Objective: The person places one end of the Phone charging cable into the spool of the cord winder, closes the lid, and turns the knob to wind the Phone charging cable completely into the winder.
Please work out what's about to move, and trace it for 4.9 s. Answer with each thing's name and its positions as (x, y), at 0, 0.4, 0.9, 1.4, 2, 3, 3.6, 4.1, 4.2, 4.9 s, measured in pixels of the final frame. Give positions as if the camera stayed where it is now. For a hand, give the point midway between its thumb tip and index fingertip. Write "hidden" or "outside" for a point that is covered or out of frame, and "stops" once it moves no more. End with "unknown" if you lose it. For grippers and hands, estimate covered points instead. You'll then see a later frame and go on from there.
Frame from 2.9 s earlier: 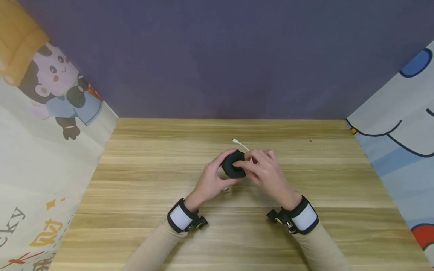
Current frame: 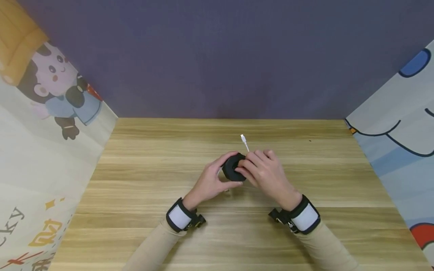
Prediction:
white phone charging cable: (246, 145) (247, 145) (250, 145) (255, 148) (255, 150) (260, 149) hidden hidden hidden hidden

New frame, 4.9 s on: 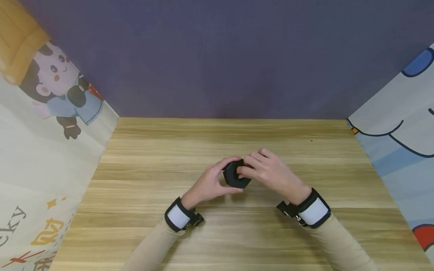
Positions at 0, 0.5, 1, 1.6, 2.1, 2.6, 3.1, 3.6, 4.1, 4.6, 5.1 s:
white phone charging cable: hidden hidden hidden (220, 175) (220, 173) (221, 172) (249, 157) stops
left hand: (244, 175) (244, 174) (244, 172) (242, 171) (241, 169) stops
right hand: (243, 174) (242, 173) (242, 171) (240, 169) (242, 167) (241, 167) (241, 166) (239, 166) (238, 167) (241, 168) (242, 168)

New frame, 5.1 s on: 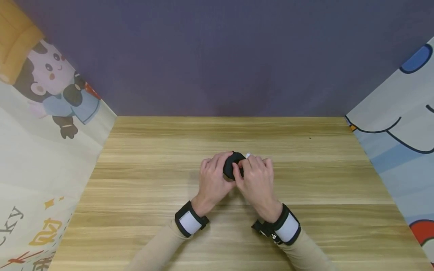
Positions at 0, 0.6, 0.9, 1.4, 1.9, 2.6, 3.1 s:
white phone charging cable: (248, 155) (247, 155) (245, 158) (243, 162) (241, 166) (241, 172) (241, 172)
left hand: (240, 166) (239, 166) (237, 165) (234, 167) stops

